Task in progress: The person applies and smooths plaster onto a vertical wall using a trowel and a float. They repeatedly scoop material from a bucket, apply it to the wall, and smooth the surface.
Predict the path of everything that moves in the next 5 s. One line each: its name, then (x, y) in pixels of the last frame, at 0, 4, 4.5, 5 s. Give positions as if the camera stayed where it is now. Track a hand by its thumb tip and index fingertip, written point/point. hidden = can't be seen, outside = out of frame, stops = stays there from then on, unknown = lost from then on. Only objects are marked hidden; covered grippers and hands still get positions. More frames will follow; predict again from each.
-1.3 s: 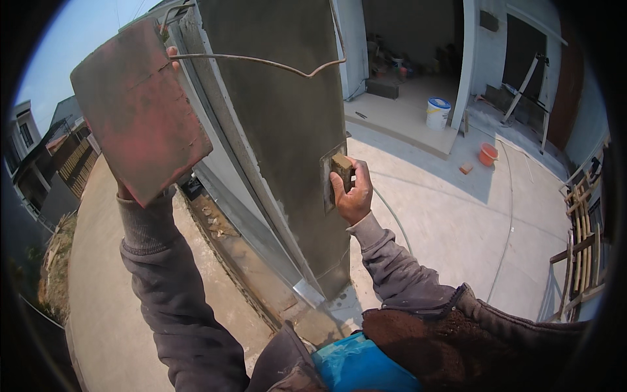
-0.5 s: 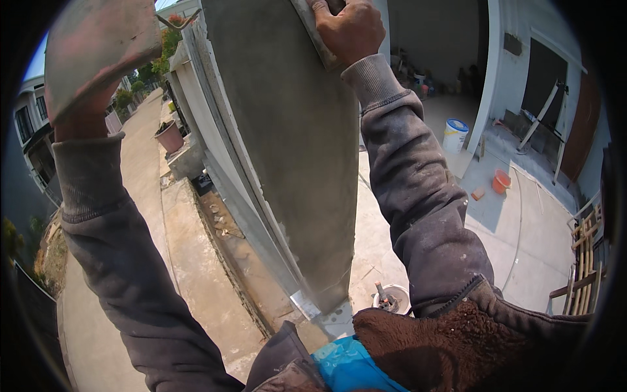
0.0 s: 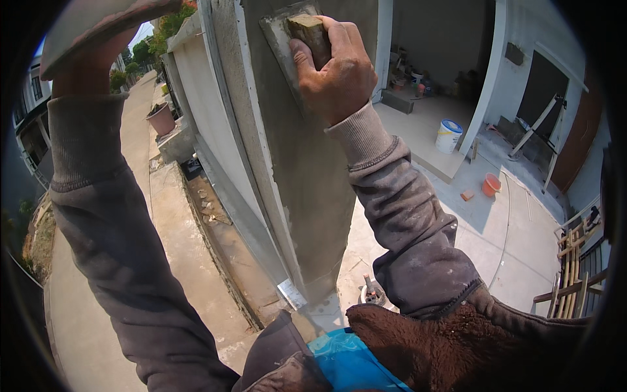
red rectangular plastering float: (103, 24) hidden (149, 240) (180, 312)
steel finishing trowel with wooden handle: (297, 49) (337, 240) (332, 234) (345, 225)
right hand: (305, 50)/(320, 25) (335, 236)/(346, 230) (343, 223)/(347, 227) (356, 213)/(353, 214)

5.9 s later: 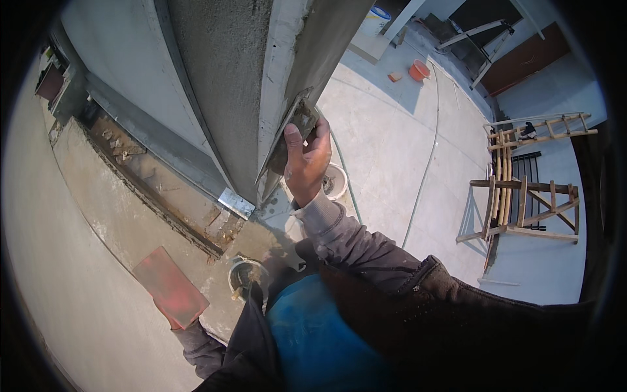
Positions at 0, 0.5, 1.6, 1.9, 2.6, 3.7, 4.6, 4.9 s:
red rectangular plastering float: (170, 286) (173, 278) (182, 281) (184, 282) (191, 302) (257, 276) (277, 248) (274, 277)
steel finishing trowel with wooden handle: (292, 132) (301, 104) (296, 115) (292, 141) (303, 125) (313, 246) (323, 255) (307, 270)
left hand: (156, 294)/(155, 275) (159, 287)/(157, 267) (168, 282)/(167, 258) (169, 284)/(165, 259) (185, 301)/(186, 284) (252, 266)/(250, 262) (283, 245)/(276, 234) (265, 283)/(266, 277)
right hand: (296, 117)/(305, 101) (295, 100)/(310, 81) (293, 106)/(303, 100) (301, 133)/(301, 132) (312, 117)/(307, 118) (320, 238)/(317, 239) (323, 245)/(317, 242) (310, 258)/(298, 260)

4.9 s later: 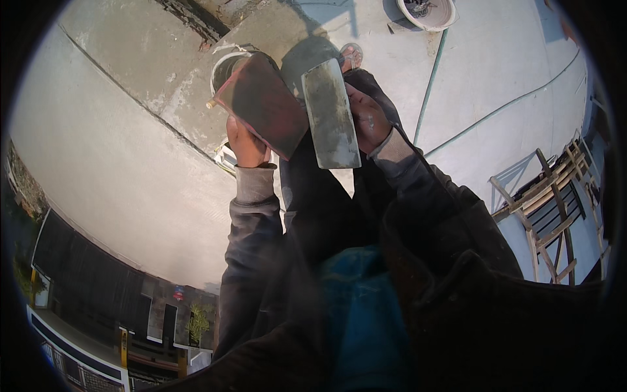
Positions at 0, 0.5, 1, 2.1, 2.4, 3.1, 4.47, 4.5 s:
red rectangular plastering float: (263, 104) (271, 138) (211, 158) (246, 65) (251, 52) (236, 51) hidden hidden
steel finishing trowel with wooden handle: (330, 115) (307, 75) (267, 88) (282, 40) (295, 19) (324, 19) outside outside
left hand: (239, 112)/(247, 99) (274, 133)/(267, 127) (215, 149)/(207, 154) (231, 74)/(234, 56) (242, 58)/(234, 46) (231, 49)/(230, 46) unknown
right hand: (347, 94)/(322, 87) (303, 58)/(283, 62) (256, 88)/(260, 87) (291, 35)/(277, 35) (297, 15)/(278, 6) (333, 10)/outside outside outside

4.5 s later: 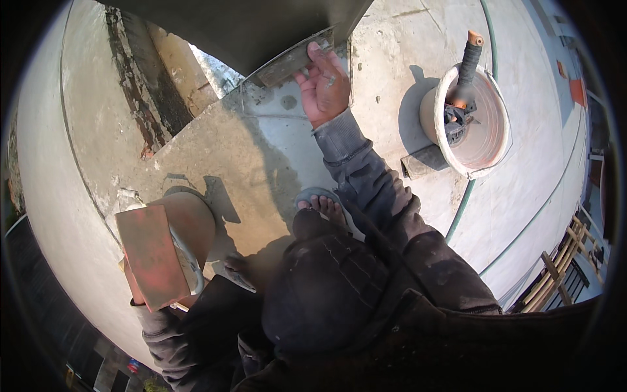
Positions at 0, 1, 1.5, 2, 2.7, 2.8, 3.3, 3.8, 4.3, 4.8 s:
red rectangular plastering float: hidden hidden hidden (146, 271) (143, 271) (146, 270) (148, 265) (148, 257) (197, 175) (271, 155)
steel finishing trowel with wooden handle: (289, 61) (318, 62) (320, 27) outside outside (276, 9) outside hidden (355, 74) (299, 167)
right hand: (312, 48)/(316, 42) (327, 54)/(326, 50) (344, 20)/(338, 17) outside outside (301, 30)/(262, 19) outside unknown

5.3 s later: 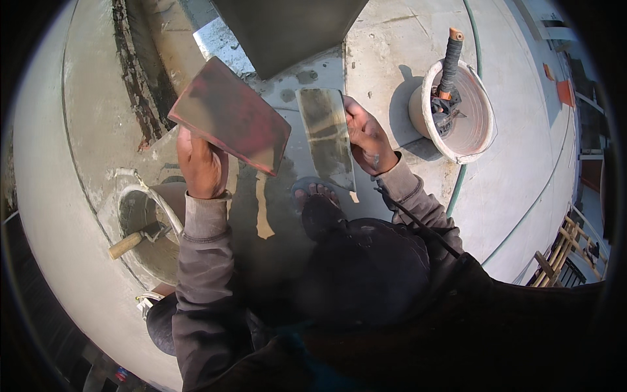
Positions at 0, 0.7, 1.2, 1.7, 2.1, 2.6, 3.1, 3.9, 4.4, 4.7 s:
red rectangular plastering float: (230, 116) (247, 117) (171, 187) (168, 201) (167, 201) (172, 200) (170, 204) (166, 218) (159, 231) (159, 232)
steel finishing trowel with wooden handle: (326, 137) (299, 135) (293, 81) (274, 77) (321, 67) (317, 62) (315, 59) (299, 70) (260, 88) (250, 91)
left hand: (204, 125)/(207, 100) (227, 132)/(237, 108) (150, 202)/(155, 172) (152, 215)/(152, 188) (148, 214)/(150, 186) (152, 213)/(156, 186) (151, 216)/(153, 190) (146, 231)/(148, 203) (141, 248)/(141, 218) (141, 248)/(140, 219)
right hand: (336, 132)/(325, 100) (323, 122)/(298, 95) (306, 77)/(311, 72) (286, 73)/(297, 73) (336, 61)/(337, 59) (329, 57)/(336, 56) (326, 55)/(334, 56) (310, 62)/(319, 62) (273, 80)/(284, 78) (264, 84)/(272, 83)

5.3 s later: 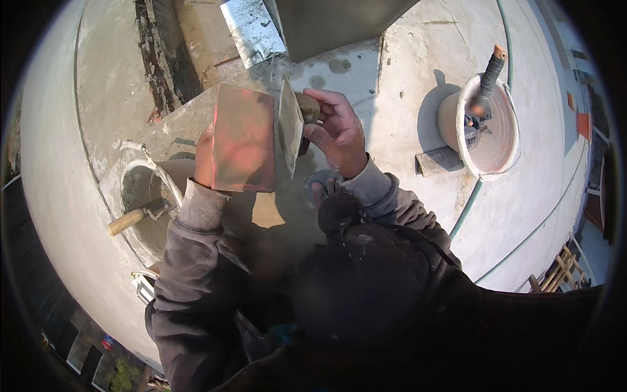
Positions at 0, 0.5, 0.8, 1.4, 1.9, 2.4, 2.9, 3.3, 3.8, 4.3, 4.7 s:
red rectangular plastering float: (243, 138) (258, 138) (266, 142) (258, 136) (153, 203) (153, 228) (155, 227) (163, 225) (280, 150) (293, 152) (293, 152)
steel finishing trowel with wooden handle: (293, 122) (334, 146) (358, 137) (340, 165) (296, 83) (285, 72) (307, 74) (271, 96) (370, 149) (387, 176) (376, 178)
left hand: (223, 131)/(244, 118) (262, 138)/(265, 110) (281, 135)/(292, 109) (237, 124)/(255, 114) (132, 172)/(151, 156) (150, 219)/(160, 200) (155, 234)/(162, 214) (153, 227)/(159, 206) (257, 141)/(264, 129) (241, 130)/(243, 122) (280, 52)/(273, 48)
right hand: (303, 129)/(304, 90) (345, 153)/(332, 128) (365, 122)/(347, 99) (343, 144)/(316, 132) (311, 79)/(322, 69) (301, 70)/(305, 62) (320, 69)/(326, 61) (286, 89)/(286, 77) (384, 132)/(374, 116) (398, 160)/(390, 148) (352, 112)/(349, 100)

